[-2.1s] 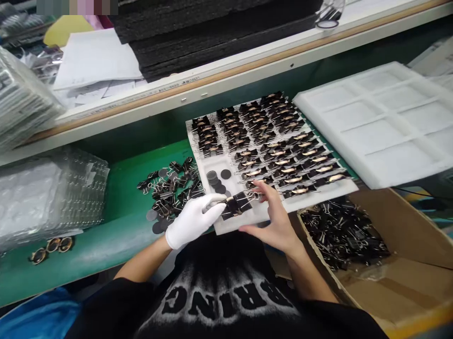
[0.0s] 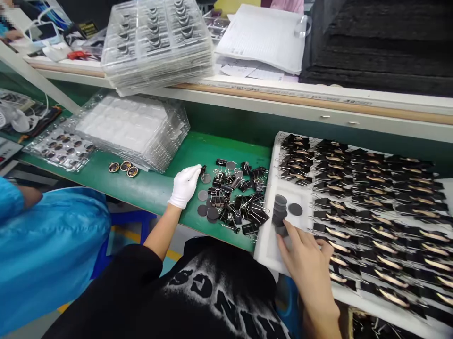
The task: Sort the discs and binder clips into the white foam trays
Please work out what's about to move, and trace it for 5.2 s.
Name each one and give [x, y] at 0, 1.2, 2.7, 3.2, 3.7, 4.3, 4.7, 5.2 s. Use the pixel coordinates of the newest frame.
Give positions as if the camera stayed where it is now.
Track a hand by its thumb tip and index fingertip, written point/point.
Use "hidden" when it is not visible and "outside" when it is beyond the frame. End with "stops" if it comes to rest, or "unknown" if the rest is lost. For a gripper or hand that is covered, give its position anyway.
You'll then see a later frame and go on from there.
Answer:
black round disc: [282, 229] [264, 222] [263, 230] [256, 207] [253, 180] [253, 187] [252, 188] [273, 212]
gold watch case: hidden [129, 173] [192, 172] [203, 172] [236, 169] [248, 177] [253, 185] [271, 207]
left hand: [198, 171]/[200, 168] [136, 177]/[131, 172] [194, 177]/[190, 170] [203, 166]/[205, 163] [237, 162]/[241, 166] [245, 178]/[249, 173] [246, 187]/[252, 178] [225, 167]/[222, 164]
right hand: [284, 235]/[284, 222] [256, 224]/[263, 215] [258, 234]/[261, 222] [256, 210]/[256, 196] [254, 178]/[255, 171] [252, 190]/[260, 185] [249, 190]/[252, 181] [272, 213]/[268, 204]

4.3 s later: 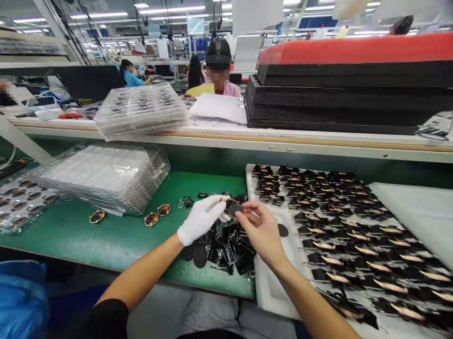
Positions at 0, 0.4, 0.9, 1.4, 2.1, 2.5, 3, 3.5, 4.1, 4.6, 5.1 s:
black round disc: [236, 211] [236, 213] [260, 231] [257, 241] [235, 247] [237, 251] [260, 231] [249, 234] [254, 242] [240, 246] [265, 247]
gold watch case: [230, 202] [236, 210] [257, 227] [255, 235] [234, 241] [236, 246] [259, 227] [249, 229] [254, 237] [240, 241] [263, 243]
black binder clip: hidden hidden hidden [201, 204] [231, 231] [232, 234] [244, 231] [238, 236] [249, 255] [264, 256] [279, 256]
black binder clip: hidden hidden hidden hidden hidden hidden hidden [213, 192] [195, 199] [235, 229] [247, 239]
left hand: [227, 203]/[231, 200] [229, 213]/[234, 204] [208, 198]/[205, 196] [204, 197]/[195, 203] [224, 239]/[219, 229] [225, 250]/[213, 244] [227, 241]/[219, 244] [229, 247]/[220, 249] [196, 197]/[185, 210] [227, 240]/[221, 227] [234, 246]/[219, 246]
right hand: [235, 212]/[242, 209] [233, 214]/[234, 206] [258, 231]/[253, 225] [256, 241]/[248, 234] [236, 247]/[231, 239] [239, 248]/[232, 243] [261, 229]/[257, 227] [248, 232]/[243, 227] [253, 237]/[246, 237] [237, 248]/[233, 244] [258, 248]/[255, 246]

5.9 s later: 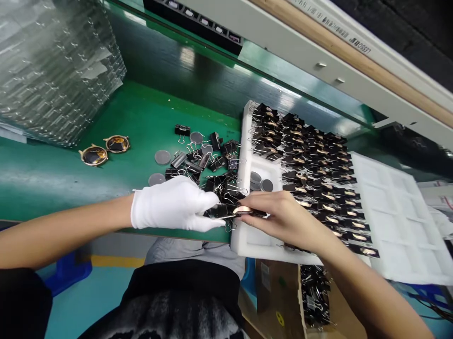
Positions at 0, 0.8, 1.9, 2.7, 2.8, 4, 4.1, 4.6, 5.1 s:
black round disc: [243, 214] [245, 204] [274, 168] [272, 170] [272, 170] hidden hidden hidden hidden
gold watch case: [242, 210] [244, 200] [272, 165] [269, 167] stops
black binder clip: [258, 214] [254, 205] [280, 170] stops
black binder clip: [224, 211] [232, 201] [264, 163] [260, 165] stops
black round disc: hidden hidden hidden hidden hidden [263, 226] [259, 223] [257, 202] [250, 199]
gold watch case: [117, 144] [117, 144] [117, 144] hidden hidden [123, 147] [133, 146] [182, 166] [249, 192]
left hand: [220, 223]/[202, 213] [229, 206]/[215, 210] [262, 167]/[251, 161] [187, 127]/[186, 123] [186, 131]/[185, 126] [132, 153]/[119, 132] [141, 152]/[130, 123] [248, 206]/[306, 185] [258, 205]/[254, 197]
right hand: [240, 217]/[239, 214] [239, 210]/[239, 196] [251, 242]/[249, 234] [252, 185]/[251, 171] [251, 184]/[251, 170] [263, 232]/[259, 215] [257, 230]/[254, 212] [252, 213]/[267, 186] [246, 206]/[257, 191]

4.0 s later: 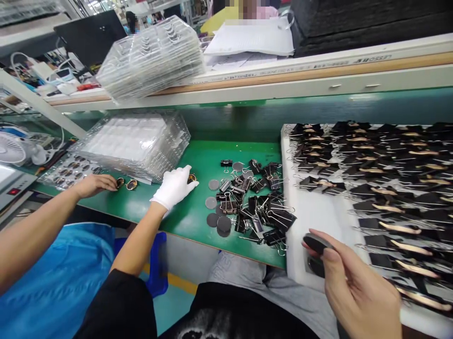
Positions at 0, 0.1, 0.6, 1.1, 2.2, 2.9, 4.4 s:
black round disc: [316, 244] [307, 238] [292, 212] [288, 212] [292, 215] [327, 209] [307, 200]
gold watch case: [192, 179] [197, 178] [228, 187] [286, 204] [290, 208] [328, 203] [302, 199]
black binder clip: hidden hidden hidden hidden [295, 195] [296, 190] [328, 201]
left hand: [196, 182]/[190, 170] [202, 181]/[195, 164] [286, 216]/[329, 190] [296, 216]/[295, 210] [287, 193]/[266, 196] [284, 191]/[277, 187] [262, 160]/[246, 168]
right hand: [319, 252]/[308, 230] [307, 246]/[299, 226] [291, 223]/[299, 197] [285, 217]/[294, 203] [299, 213]/[296, 205] [330, 208]/[327, 203] [310, 201]/[313, 199]

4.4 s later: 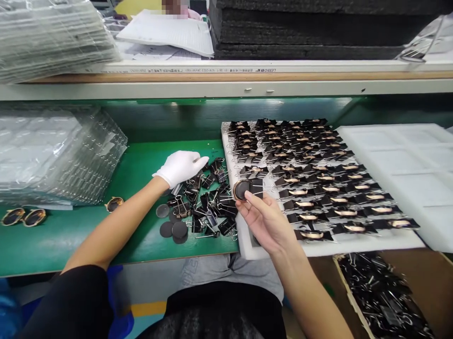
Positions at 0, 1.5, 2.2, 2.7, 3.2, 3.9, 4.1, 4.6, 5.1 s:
black round disc: [243, 190] [261, 190] [262, 194] [264, 181] [260, 178] [260, 180] [260, 180] hidden hidden
gold watch case: [239, 190] [259, 186] [263, 189] [265, 175] [260, 174] [258, 179] stops
black binder clip: [256, 187] [277, 188] [280, 193] [275, 180] [270, 176] [267, 178] stops
black binder clip: hidden [243, 189] [247, 193] [251, 177] [248, 175] [247, 179] stops
black round disc: hidden hidden hidden hidden hidden hidden hidden [255, 220] [247, 212]
left hand: [206, 159]/[193, 169] [237, 195]/[220, 203] [239, 190]/[239, 195] [259, 176]/[254, 174] [251, 180]/[245, 173] [248, 183]/[236, 177] [239, 175]/[229, 165] [215, 170]/[215, 157] [212, 175]/[206, 172]
right hand: [244, 191]/[247, 188] [258, 189]/[260, 186] [258, 196]/[263, 190] [296, 224]/[317, 204] [261, 232]/[255, 222] [257, 231]/[248, 216] [258, 231]/[249, 212] [253, 222]/[249, 212] [253, 209]/[247, 205]

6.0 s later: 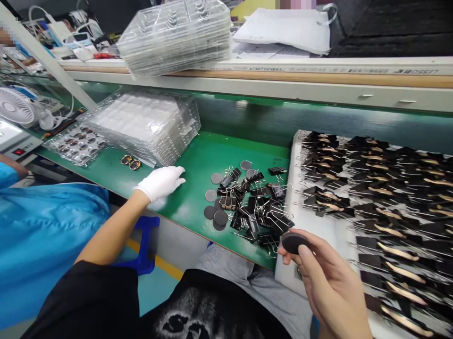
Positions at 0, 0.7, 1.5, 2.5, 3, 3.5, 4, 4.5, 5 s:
black round disc: [294, 243] [277, 247] [288, 240] [310, 211] [302, 232] [322, 246] [344, 230] [353, 234] [334, 234]
gold watch case: hidden [180, 188] [288, 236] [312, 206] [306, 228] [325, 242] [346, 223] [357, 229] [340, 228]
black binder clip: hidden hidden hidden hidden [297, 204] [304, 219] [323, 216] [330, 224] [320, 243]
left hand: [184, 181]/[183, 175] [182, 195]/[178, 188] [280, 254]/[304, 239] [321, 196]/[318, 195] [306, 222]/[270, 203] [295, 225]/[266, 204] [306, 217]/[274, 205] [305, 204]/[278, 204] [304, 168]/[278, 173]
right hand: [299, 245]/[288, 232] [279, 252]/[272, 239] [282, 242]/[298, 223] [318, 212]/[317, 205] [292, 228]/[298, 219] [317, 242]/[317, 236] [344, 224]/[343, 217] [359, 229]/[353, 222] [336, 227]/[319, 218]

